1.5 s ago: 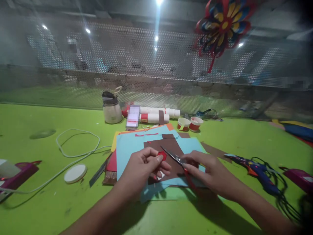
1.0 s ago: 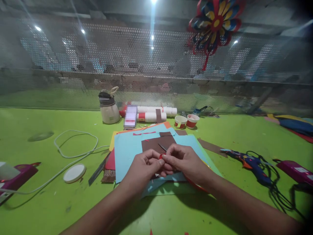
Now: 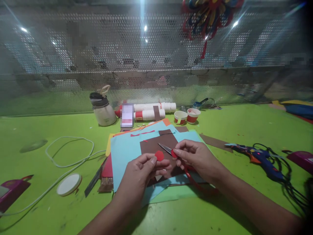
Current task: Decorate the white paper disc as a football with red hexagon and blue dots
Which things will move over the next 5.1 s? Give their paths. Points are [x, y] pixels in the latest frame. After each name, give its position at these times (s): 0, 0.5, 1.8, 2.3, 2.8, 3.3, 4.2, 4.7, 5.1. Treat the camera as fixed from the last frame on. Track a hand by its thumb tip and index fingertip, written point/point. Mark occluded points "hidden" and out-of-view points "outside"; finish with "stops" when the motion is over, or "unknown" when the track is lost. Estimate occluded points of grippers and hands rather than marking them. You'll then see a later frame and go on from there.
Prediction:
red paper hexagon: [159, 155] [155, 155] [160, 158] [167, 163] [171, 167] [172, 173] stops
red paper hexagon: [174, 153] [169, 159] [180, 210] stops
left hand: [161, 156]/[159, 161] [156, 153]/[155, 159] [160, 159]/[163, 162] [169, 166]/[172, 167] [177, 177]/[172, 161] [172, 180]/[171, 169] [175, 178]/[168, 161] [175, 177]/[170, 168] [170, 176]/[169, 169]
right hand: [173, 150]/[176, 154] [170, 159]/[167, 155] [182, 212]/[179, 220] [176, 163]/[177, 166] [174, 169]/[177, 173] [174, 174]/[178, 177] [173, 174]/[176, 176] [174, 174]/[176, 176] [175, 171]/[176, 175]

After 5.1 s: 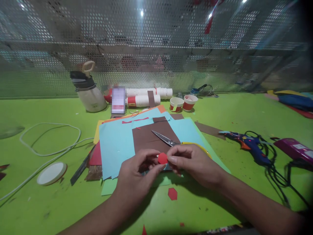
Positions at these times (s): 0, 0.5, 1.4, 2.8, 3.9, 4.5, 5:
red paper hexagon: [162, 159] [168, 152] [170, 150] [153, 169] [153, 169] [149, 171] [127, 145]
white paper disc: [52, 174] [52, 174] hidden [154, 170] [154, 170] [150, 171] [128, 144]
left hand: [161, 164]/[160, 156] [164, 165]/[165, 149] unknown
right hand: [167, 159]/[168, 163] [169, 150]/[170, 156] [171, 146]/[174, 151] [165, 169]/[162, 172] [168, 165]/[170, 172] [185, 153]/[183, 153] [172, 155]/[171, 155]

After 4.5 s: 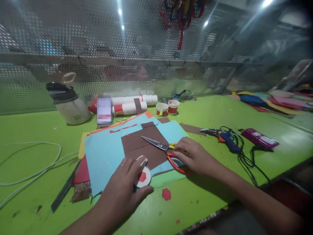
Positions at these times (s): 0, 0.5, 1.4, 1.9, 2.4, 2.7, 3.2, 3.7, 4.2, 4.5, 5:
scissors with red and yellow handles: [167, 149] [167, 149] [167, 149] [167, 149] [169, 151] [169, 151] [173, 152] stops
red paper hexagon: [142, 177] [118, 154] [128, 161] [133, 167] [139, 156] [143, 157] stops
white paper disc: [143, 177] [119, 154] [128, 161] [133, 166] [140, 156] [144, 157] stops
white paper scrap: [142, 160] [142, 160] [158, 118] [171, 102] hidden hidden hidden hidden hidden hidden hidden
blue hot glue gun: [226, 138] [226, 138] [226, 138] [226, 138] [226, 138] [226, 138] [226, 138] [224, 137] [216, 129] [207, 114] [184, 101]
left hand: [147, 183]/[147, 159] [127, 151]/[115, 134] [133, 158]/[126, 144] [139, 166]/[134, 149] [146, 155]/[141, 144] [152, 155]/[145, 146] [145, 163]/[149, 147] [146, 159]/[143, 147] [145, 158]/[144, 148] [144, 158]/[144, 148] [136, 132]/[136, 136]
right hand: [174, 153]/[173, 154] [163, 157]/[162, 158] [153, 120]/[154, 116] [166, 103]/[168, 101] [186, 157]/[174, 149] [181, 153]/[171, 144] [199, 142]/[196, 145] [229, 144]/[235, 148] [218, 136]/[222, 140] [209, 122]/[211, 125] [184, 110]/[183, 113]

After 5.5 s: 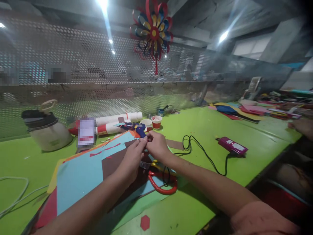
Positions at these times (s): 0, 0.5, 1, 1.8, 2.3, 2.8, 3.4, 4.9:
blue hot glue gun: [139, 130] [126, 130] [124, 136] [129, 138] [133, 140] [131, 142] [120, 136] [101, 160]
red and white paper cup: [156, 122] [156, 122] [156, 122] [151, 123] [163, 121] [161, 122] [161, 120] [162, 119]
stack of colored paper sheets: [112, 167] [112, 167] [112, 167] [112, 167] [112, 167] [112, 167] [112, 167] [128, 167]
left hand: [150, 138]/[152, 142] [136, 132]/[138, 138] [136, 140]/[140, 147] [140, 144]/[143, 150] [143, 147]/[149, 155] [142, 146]/[148, 153] [133, 136]/[136, 142] [116, 167]/[122, 169]
right hand: [141, 138]/[145, 141] [144, 139]/[144, 138] [164, 119]/[164, 117] [151, 122]/[151, 119] [161, 117]/[162, 115] [153, 121]/[153, 118] [160, 123]/[160, 123] [129, 136]/[129, 133]

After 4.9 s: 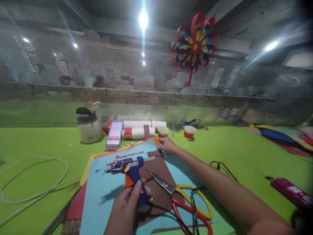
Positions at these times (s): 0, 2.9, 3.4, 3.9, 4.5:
blue hot glue gun: [134, 171] hidden [128, 183] [157, 176] [155, 185]
orange utility knife with long blade: [61, 215] [46, 171] [157, 144] [166, 159] [183, 187]
stack of colored paper sheets: [149, 180] [139, 188] stops
right hand: [152, 145]/[152, 141] [39, 168]/[42, 163] [151, 144]/[151, 141] unknown

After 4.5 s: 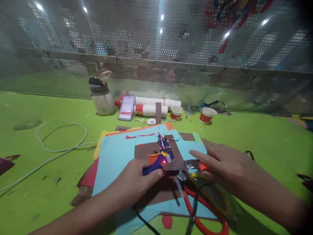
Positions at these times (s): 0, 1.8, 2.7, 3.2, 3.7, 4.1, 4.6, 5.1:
blue hot glue gun: [163, 159] [169, 172] [167, 172] stops
orange utility knife with long blade: [193, 165] [193, 157] [189, 168] [191, 160] [192, 163] [189, 159] [188, 161] [187, 159]
left hand: [165, 170]/[160, 180] [171, 183]/[169, 193] [168, 180]/[159, 193] [170, 182]/[163, 194] [168, 179]/[160, 195] [167, 179]/[154, 194] [167, 181]/[157, 194] [166, 178]/[155, 193]
right hand: [201, 166]/[192, 159] [200, 159]/[192, 153] [201, 165]/[193, 162] [200, 159]/[192, 154] [200, 163]/[193, 157] [200, 159]/[191, 155] [201, 159]/[192, 154] [198, 158]/[189, 153]

